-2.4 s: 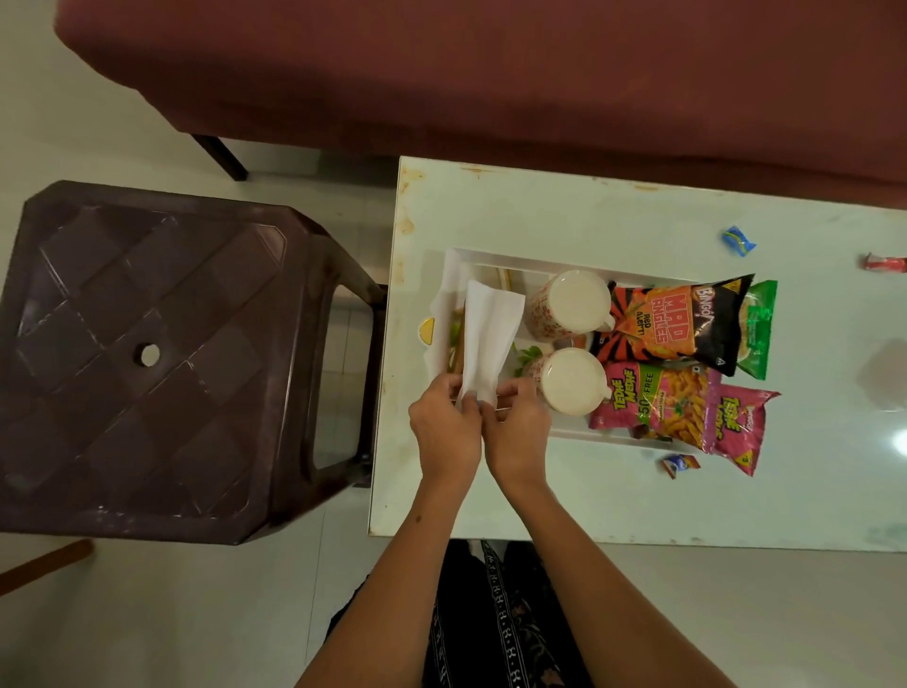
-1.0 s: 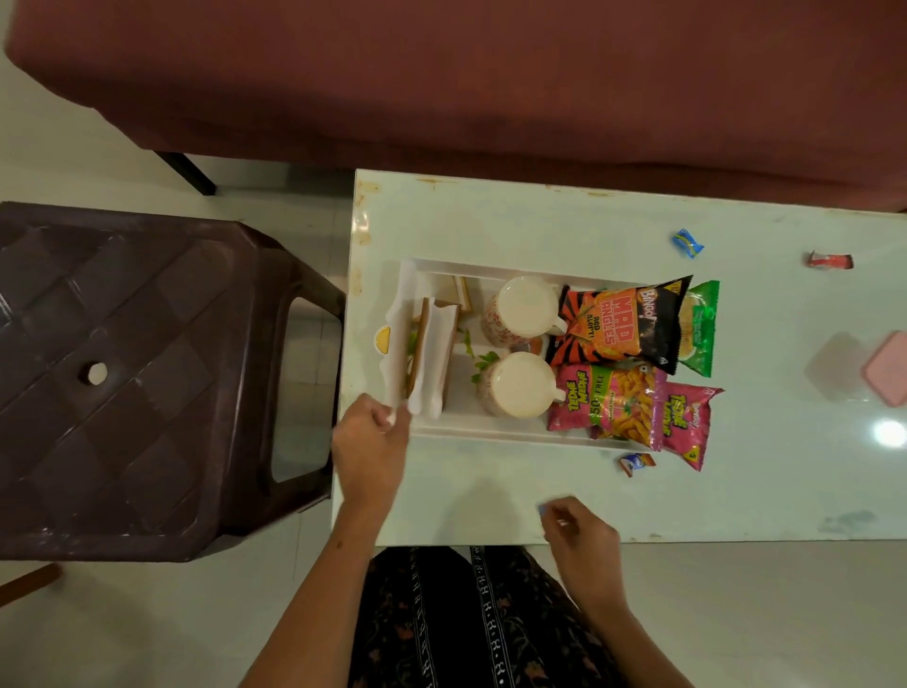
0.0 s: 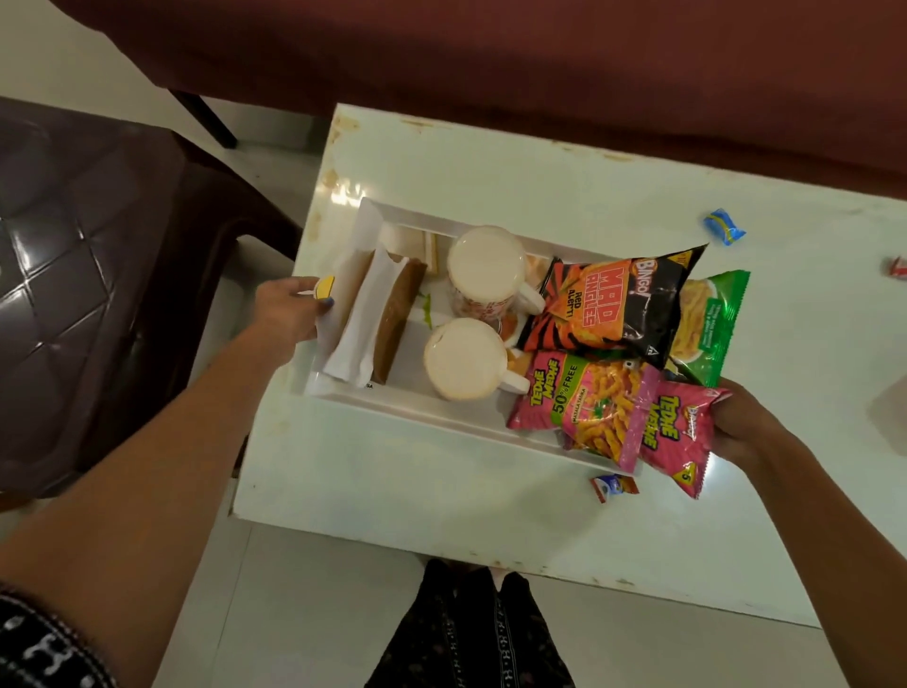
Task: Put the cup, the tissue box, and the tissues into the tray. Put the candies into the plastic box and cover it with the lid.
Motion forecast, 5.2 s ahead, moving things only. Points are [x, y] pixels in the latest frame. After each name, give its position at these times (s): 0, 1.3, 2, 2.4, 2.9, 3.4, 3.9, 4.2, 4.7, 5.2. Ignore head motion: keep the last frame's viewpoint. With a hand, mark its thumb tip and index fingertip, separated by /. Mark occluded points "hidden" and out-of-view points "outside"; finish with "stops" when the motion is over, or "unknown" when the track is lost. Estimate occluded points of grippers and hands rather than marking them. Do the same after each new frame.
white paper tissues: [367, 319] [598, 358] [607, 360] stops
white serving tray: [489, 340] [716, 371] stops
left hand: [335, 298]/[321, 282] [539, 342]/[527, 320] [553, 369]/[531, 347] [836, 546]/[849, 521] outside outside outside outside outside [779, 549]/[757, 537]
right hand: [671, 380]/[658, 379] [893, 417]/[899, 411] outside outside outside outside outside outside outside outside

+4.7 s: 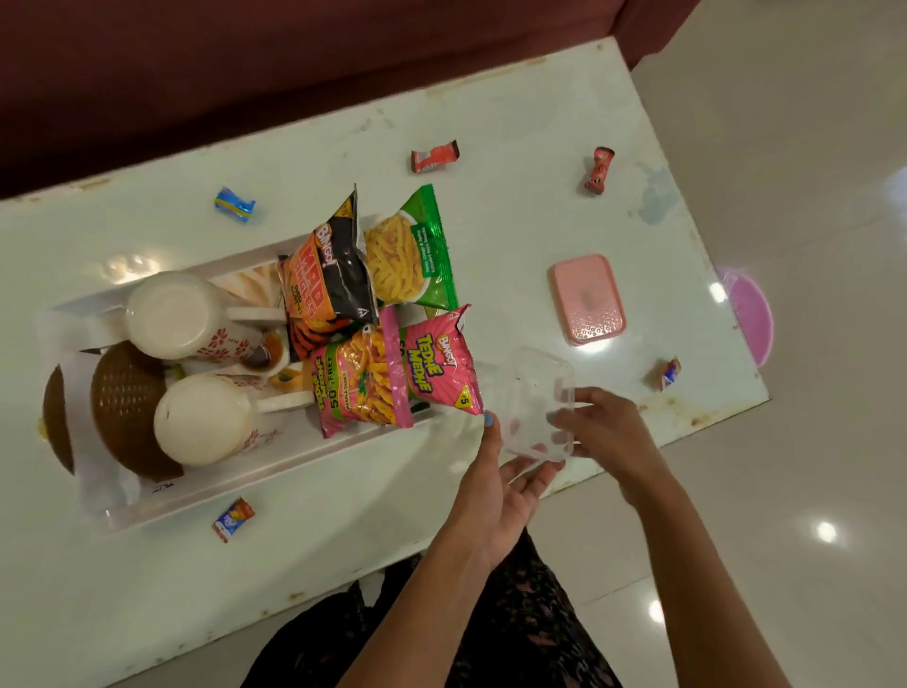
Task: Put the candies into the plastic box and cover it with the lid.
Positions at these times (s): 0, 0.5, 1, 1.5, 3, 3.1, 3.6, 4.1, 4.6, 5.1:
clear plastic box: [536, 406] [533, 342] stops
blue and yellow wrapped candy: [234, 204] [234, 204] [234, 204] [234, 204] [234, 204] [234, 204] [239, 196] [246, 186] [252, 175] [398, 256]
red wrapped candy: [435, 156] [435, 156] [435, 156] [435, 156] [435, 156] [435, 156] [435, 156] [431, 157] [448, 171] [497, 190]
dark red wrapped candy: [599, 170] [599, 170] [599, 170] [599, 170] [589, 250] [575, 296] [541, 361] stops
purple and gold wrapped candy: [669, 372] [649, 385] [631, 396] hidden [542, 326] stops
left hand: [493, 413]/[528, 422] [385, 494]/[371, 491] [244, 528]/[235, 513] [499, 478]/[495, 466] [556, 378]/[565, 363] [551, 372]/[559, 355] [268, 144]/[253, 128] [259, 204]/[236, 166] [271, 168]/[259, 163] [553, 339]/[551, 323]
right hand: [554, 405]/[556, 395] [639, 337]/[648, 328] [608, 406]/[611, 400] [554, 441]/[541, 434] [558, 255]/[565, 258] [547, 289]/[552, 296] [465, 225]/[459, 164] [455, 254]/[411, 180] [459, 249]/[440, 193] [508, 215]/[489, 213]

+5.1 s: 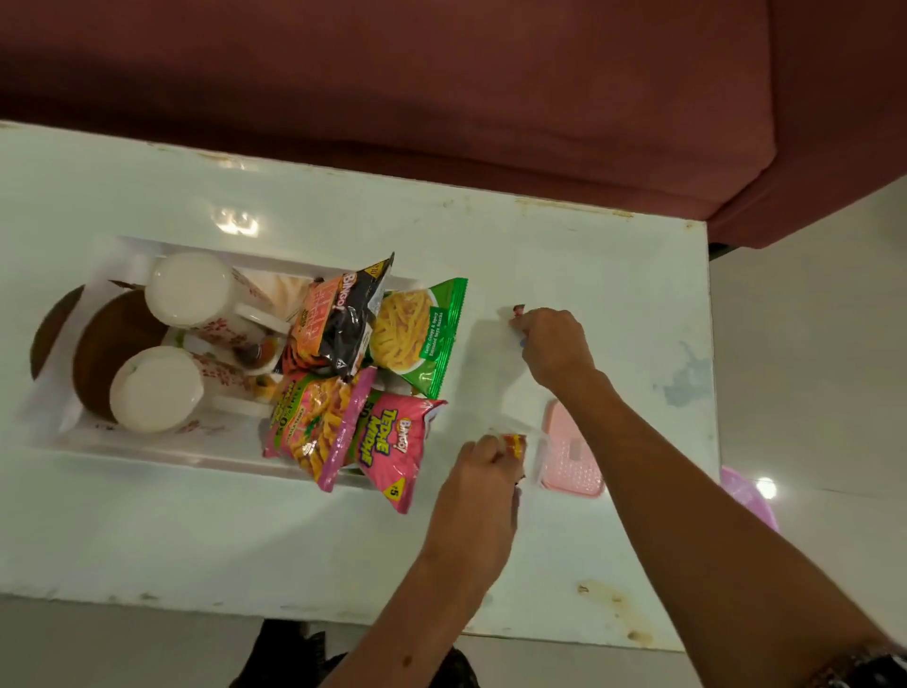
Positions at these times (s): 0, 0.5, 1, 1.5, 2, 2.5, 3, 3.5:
clear plastic box: [524, 457] [502, 455] [499, 471] [490, 511] [461, 526] [502, 530] stops
pink plastic lid: [570, 454] [570, 454] [577, 442] [589, 525] [502, 515] [507, 525] stops
blue and yellow wrapped candy: [408, 325] [493, 446] [492, 440] [492, 440] hidden hidden hidden hidden
red wrapped candy: [519, 311] [518, 366] [515, 506] [515, 506] hidden hidden hidden hidden
left hand: [511, 473]/[520, 455] [492, 498]/[497, 456] [473, 497]/[466, 445] [467, 547]/[467, 506] [453, 563]/[466, 515] [482, 561]/[476, 455] [476, 554]/[479, 450] [484, 561]/[462, 451]
right hand: [532, 332]/[519, 322] [530, 452]/[511, 427] [545, 450]/[611, 414] [556, 510]/[610, 477] [473, 517]/[530, 468] [506, 580]/[528, 461] [510, 574]/[527, 461] [501, 556]/[529, 466]

